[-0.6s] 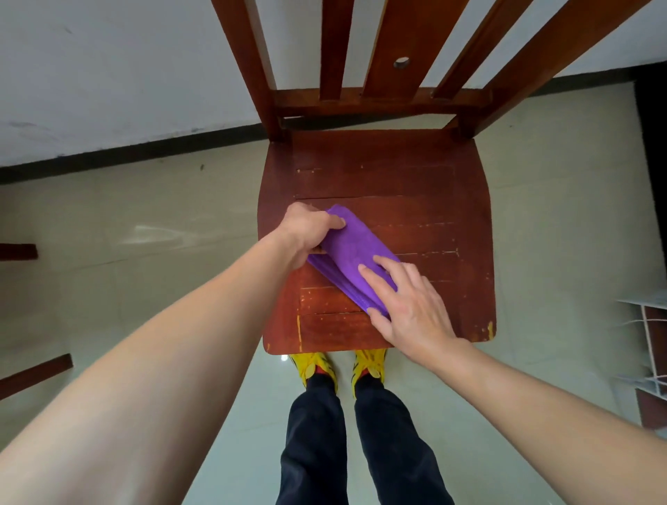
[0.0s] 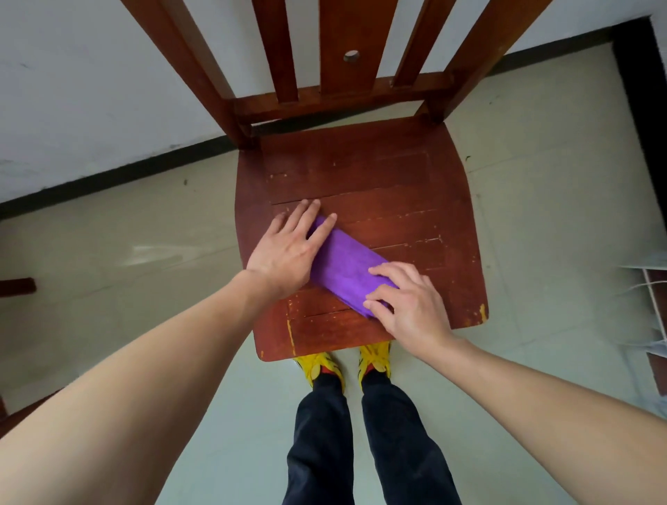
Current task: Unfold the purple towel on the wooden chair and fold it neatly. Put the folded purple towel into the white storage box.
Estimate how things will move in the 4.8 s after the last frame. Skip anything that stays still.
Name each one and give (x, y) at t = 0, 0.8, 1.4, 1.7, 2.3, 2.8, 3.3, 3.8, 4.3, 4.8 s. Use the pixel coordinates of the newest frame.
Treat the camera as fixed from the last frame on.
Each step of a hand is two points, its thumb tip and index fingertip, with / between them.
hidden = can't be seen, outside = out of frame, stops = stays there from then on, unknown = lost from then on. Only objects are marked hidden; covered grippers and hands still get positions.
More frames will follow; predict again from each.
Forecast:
purple towel: (347, 267) (447, 363) hidden hidden hidden hidden hidden hidden hidden outside
left hand: (304, 252)/(331, 208) (404, 382)/(378, 333) unknown
right hand: (365, 302)/(370, 303) (503, 424)/(497, 360) unknown

